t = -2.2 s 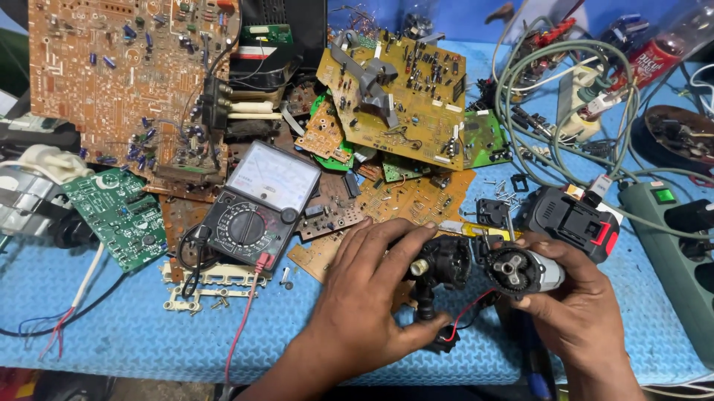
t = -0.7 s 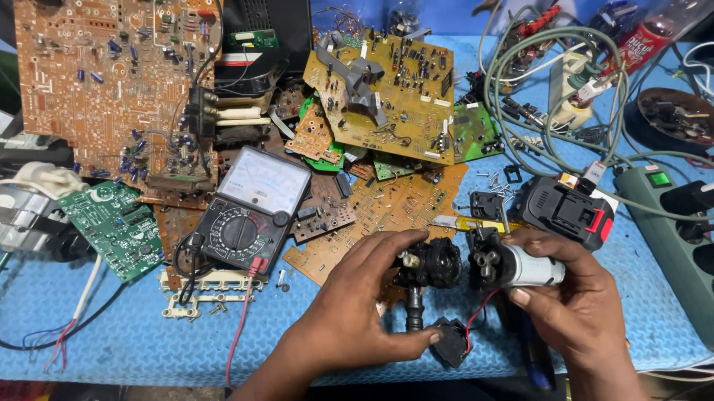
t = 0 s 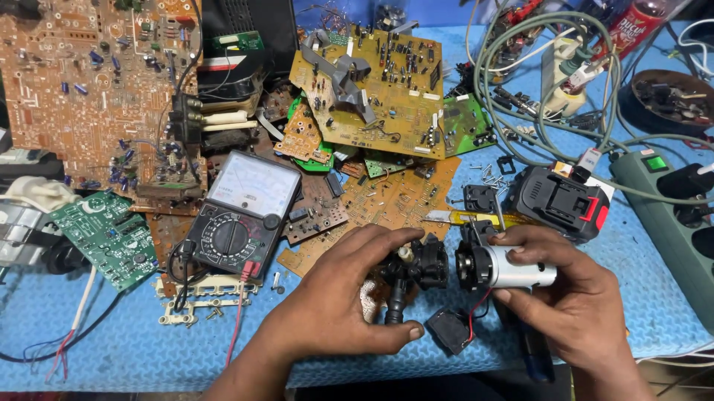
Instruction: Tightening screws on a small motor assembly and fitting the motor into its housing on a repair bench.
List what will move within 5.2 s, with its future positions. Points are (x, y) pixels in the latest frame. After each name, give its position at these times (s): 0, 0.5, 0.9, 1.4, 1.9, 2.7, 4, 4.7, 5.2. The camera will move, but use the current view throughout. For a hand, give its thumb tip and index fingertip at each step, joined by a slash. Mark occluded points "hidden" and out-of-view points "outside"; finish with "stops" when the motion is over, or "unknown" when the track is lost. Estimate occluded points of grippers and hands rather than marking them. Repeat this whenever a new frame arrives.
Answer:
black plastic pump housing: (417, 266) (424, 265) (416, 249) (416, 250) (406, 244) (406, 234) (427, 233) (435, 239) (441, 251)
silver motor with attached wires and connector: (508, 268) (509, 266) (528, 253) (535, 259) (501, 267) (486, 270) (473, 289) (476, 295) (480, 312)
left hand: (415, 332)/(421, 233) (422, 333)/(430, 232) (428, 317)/(406, 221) (446, 300)/(403, 221) (439, 292)/(399, 207) (437, 280)/(412, 205) (456, 308)/(463, 258) (467, 309)/(470, 265) (469, 320)/(477, 284)
right hand: (498, 294)/(515, 261) (503, 295)/(521, 260) (529, 289)/(550, 242) (541, 300)/(537, 223) (512, 305)/(509, 241) (473, 305)/(471, 247) (461, 310)/(476, 264) (513, 282)/(511, 261) (480, 257)/(456, 247)

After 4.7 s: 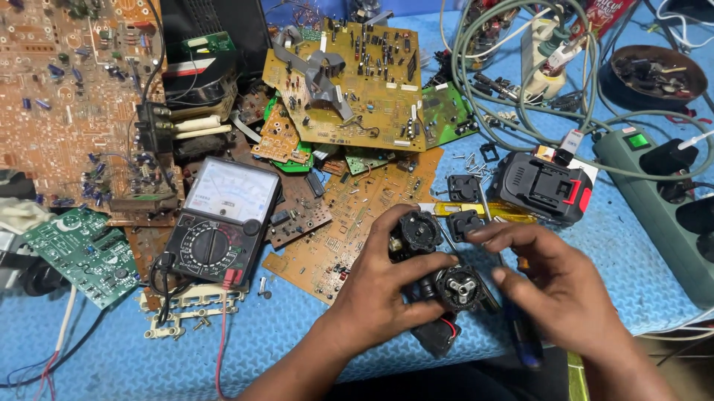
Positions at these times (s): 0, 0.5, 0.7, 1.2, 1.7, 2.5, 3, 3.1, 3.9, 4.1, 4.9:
black plastic pump housing: (416, 235) (423, 246) (422, 250) (422, 248) (424, 248) (419, 239) (413, 235) (411, 236) (403, 237) (395, 238) (394, 236)
silver motor with attached wires and connector: (459, 288) (464, 305) (464, 307) (463, 306) (464, 300) (458, 293) (459, 286) (458, 287) (470, 273) (479, 264) (471, 265)
left hand: (451, 302)/(451, 259) (454, 313)/(459, 278) (455, 315)/(459, 280) (455, 315)/(456, 278) (455, 306)/(453, 270) (447, 306)/(448, 262) (445, 300)/(448, 254) (445, 300)/(449, 253) (445, 316)/(440, 257) (438, 312)/(414, 264) (420, 278)/(383, 205)
right hand: (494, 273)/(492, 252) (459, 250)/(435, 242) (464, 254)/(444, 245) (461, 248)/(439, 237) (440, 245)/(437, 238) (509, 323)/(484, 256) (443, 318)/(447, 252) (442, 323)/(446, 249) (454, 295)/(447, 245) (459, 294)/(460, 228) (473, 301)/(473, 247)

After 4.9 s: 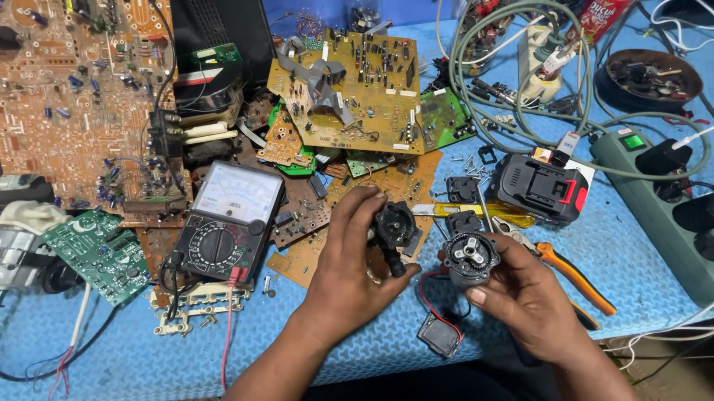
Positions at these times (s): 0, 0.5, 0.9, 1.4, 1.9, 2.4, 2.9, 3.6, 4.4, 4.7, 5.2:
silver motor with attached wires and connector: (470, 258) (461, 249) (463, 249) (458, 252) (463, 254) (480, 255) (484, 256) stops
left hand: (419, 270)/(382, 198) (408, 246)/(393, 195) (398, 237)/(393, 191) (405, 238)/(392, 196) (396, 241)/(396, 208) (409, 240)/(418, 219) (399, 238)/(424, 223) (398, 241)/(426, 225) (398, 241)/(424, 225) (391, 242)/(421, 226) (405, 247)/(417, 225)
right hand: (471, 293)/(471, 242) (471, 281)/(472, 231) (473, 281)/(477, 234) (471, 283)/(474, 237) (477, 277)/(472, 234) (497, 274)/(484, 234) (502, 273)/(487, 235) (497, 269)/(486, 236) (492, 262)/(477, 232) (481, 276)/(482, 231) (482, 274)/(488, 236)

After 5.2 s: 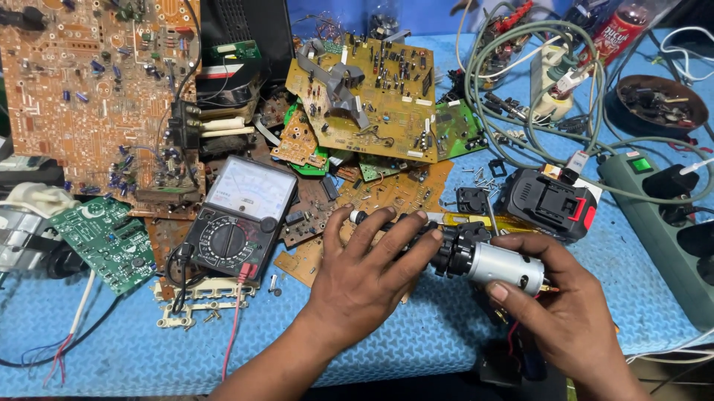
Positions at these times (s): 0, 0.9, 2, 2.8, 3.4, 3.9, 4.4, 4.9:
black plastic pump housing: (413, 236) (423, 242) (434, 243) (440, 246) (431, 253) (406, 265) (398, 287) (400, 293)
silver motor with attached wires and connector: (502, 267) (521, 261) (531, 256) (530, 261) (525, 267) (520, 267) (512, 264) (519, 268)
left hand: (420, 256)/(436, 235) (421, 275)/(445, 232) (424, 271)/(444, 230) (438, 266)/(442, 233) (438, 275)/(424, 226) (429, 311)/(398, 241) (430, 310)/(412, 277) (428, 314)/(411, 294)
right hand: (494, 288)/(501, 250) (522, 276)/(518, 243) (569, 272)/(527, 235) (567, 277)/(524, 236) (562, 284)/(522, 245) (558, 285)/(517, 245) (547, 282)/(512, 247) (556, 287)/(516, 250)

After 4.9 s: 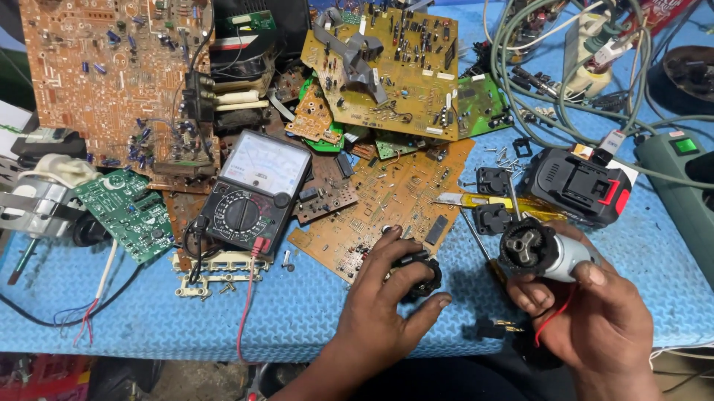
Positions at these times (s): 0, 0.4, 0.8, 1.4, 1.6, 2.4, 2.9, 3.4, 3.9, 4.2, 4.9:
black plastic pump housing: (416, 274) (418, 271) (416, 263) (411, 255) (411, 252) (412, 253) (414, 255) (414, 254) (415, 255) (424, 276) (432, 255)
left hand: (446, 297)/(428, 276) (421, 290)/(431, 278) (405, 298)/(416, 286) (419, 301)/(424, 292) (422, 298)/(422, 299) (415, 294)/(424, 279) (424, 286)/(426, 279) (423, 283)/(427, 278) (430, 285)/(427, 279) (417, 315)/(440, 249) (429, 274)/(440, 222)
right hand: (588, 274)/(544, 234) (593, 278)/(549, 239) (601, 283)/(557, 242) (594, 282)/(553, 243) (589, 281)/(552, 239) (596, 279)/(557, 238) (596, 279)/(550, 238) (594, 280)/(551, 239) (592, 280)/(549, 238) (589, 278)/(551, 239) (571, 278)/(532, 239)

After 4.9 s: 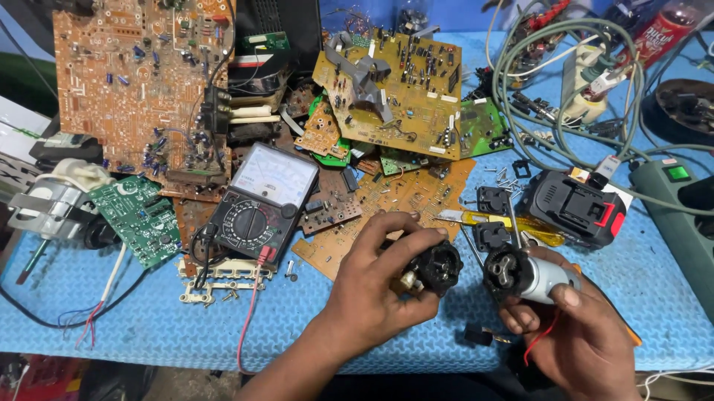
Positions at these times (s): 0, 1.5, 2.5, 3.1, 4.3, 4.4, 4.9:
black plastic pump housing: (431, 267) (455, 272) (455, 271) (453, 272) (452, 279) (452, 280) (448, 275)
silver motor with attached wires and connector: (530, 277) (537, 285) (529, 286) (526, 288) (514, 290) (514, 292) (510, 280)
left hand: (428, 286)/(439, 236) (447, 290)/(476, 240) (450, 288)/(475, 242) (449, 288)/(474, 242) (441, 290)/(462, 247) (439, 291)/(462, 248) (444, 300)/(452, 243)
right hand: (562, 293)/(526, 255) (545, 300)/(523, 261) (533, 301)/(520, 262) (526, 306)/(518, 265) (507, 308)/(504, 266) (507, 307)/(503, 267) (508, 291)/(496, 254)

